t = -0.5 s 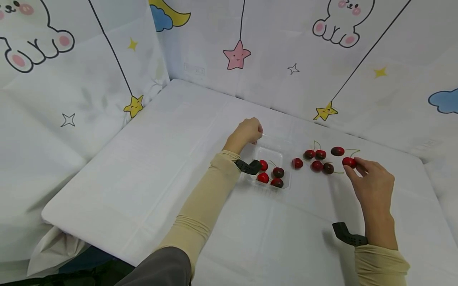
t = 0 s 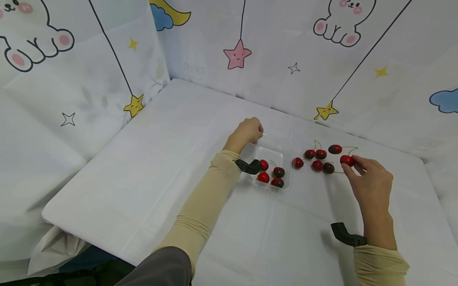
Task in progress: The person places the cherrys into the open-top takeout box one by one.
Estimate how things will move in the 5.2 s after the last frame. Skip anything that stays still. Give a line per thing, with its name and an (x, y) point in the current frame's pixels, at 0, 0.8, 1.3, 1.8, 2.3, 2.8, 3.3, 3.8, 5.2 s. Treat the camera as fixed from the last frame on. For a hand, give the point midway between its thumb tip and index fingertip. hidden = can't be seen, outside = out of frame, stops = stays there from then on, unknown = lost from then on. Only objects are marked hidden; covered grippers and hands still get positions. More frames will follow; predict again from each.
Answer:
pair of red cherries joined by stems: (341, 155) (337, 153) (335, 152) (335, 151) (335, 150) (332, 149) (328, 148) (326, 149) (317, 150)
right hand: (352, 160) (348, 159) (346, 158) (346, 156) (345, 156) (343, 154) (340, 155) (337, 155) (329, 156)

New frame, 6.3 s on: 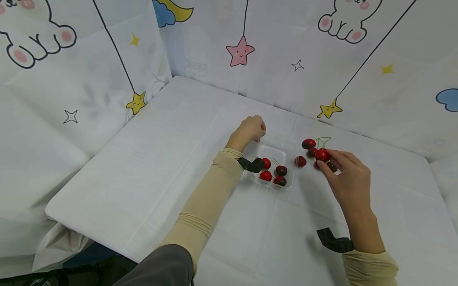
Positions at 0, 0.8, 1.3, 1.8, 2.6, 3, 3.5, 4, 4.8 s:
pair of red cherries joined by stems: (316, 149) (313, 150) (310, 151) (309, 152) (305, 152) (304, 153) (302, 154) (300, 154) (297, 156)
right hand: (326, 156) (323, 157) (320, 158) (319, 158) (316, 159) (314, 159) (312, 160) (310, 161) (307, 162)

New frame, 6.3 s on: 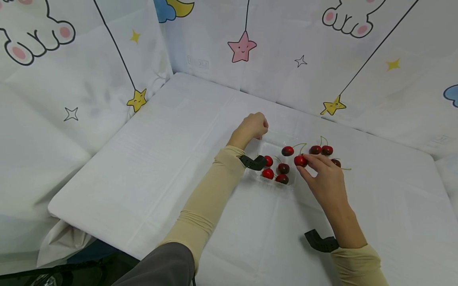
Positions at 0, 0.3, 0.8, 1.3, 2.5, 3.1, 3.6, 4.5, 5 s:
pair of red cherries joined by stems: (294, 156) (293, 156) (292, 157) (290, 157) (288, 158) (287, 159) (286, 159) (285, 161) (283, 162)

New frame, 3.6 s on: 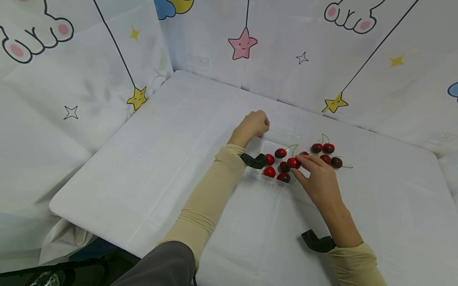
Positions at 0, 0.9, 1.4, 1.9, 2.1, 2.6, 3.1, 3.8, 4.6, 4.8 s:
pair of red cherries joined by stems: (287, 158) (286, 159) (284, 161) (283, 162) (283, 161) (282, 162) (282, 162) (279, 152) stops

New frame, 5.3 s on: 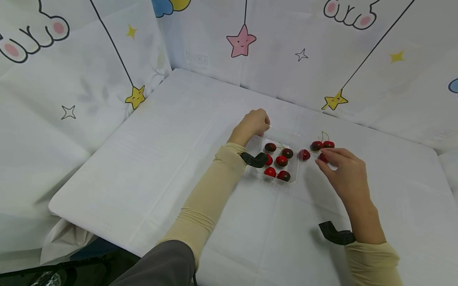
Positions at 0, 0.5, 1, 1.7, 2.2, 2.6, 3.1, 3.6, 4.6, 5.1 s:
dark maroon cherry: (336, 160) (336, 160) (336, 160) (336, 160) (336, 159) (337, 160) (339, 159) (338, 152) (295, 158) (282, 165)
right hand: (323, 157) (336, 156) (347, 158) (344, 162) (341, 163) (341, 163) (343, 161) (343, 153) (298, 161) (286, 169)

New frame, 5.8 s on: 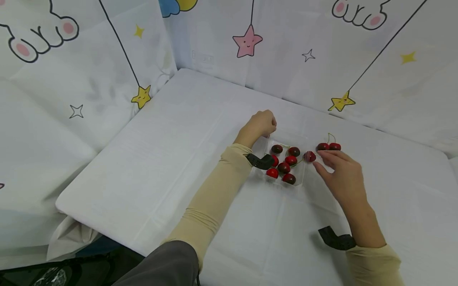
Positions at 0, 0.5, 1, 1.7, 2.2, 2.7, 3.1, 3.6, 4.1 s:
red cherry: (331, 159) (331, 159) (331, 159) (331, 160) (331, 158) (330, 154) (328, 151) (321, 150) (311, 152)
right hand: (319, 159) (338, 161) (335, 161) (337, 160) (337, 159) (335, 155) (333, 153) (326, 152) (316, 154)

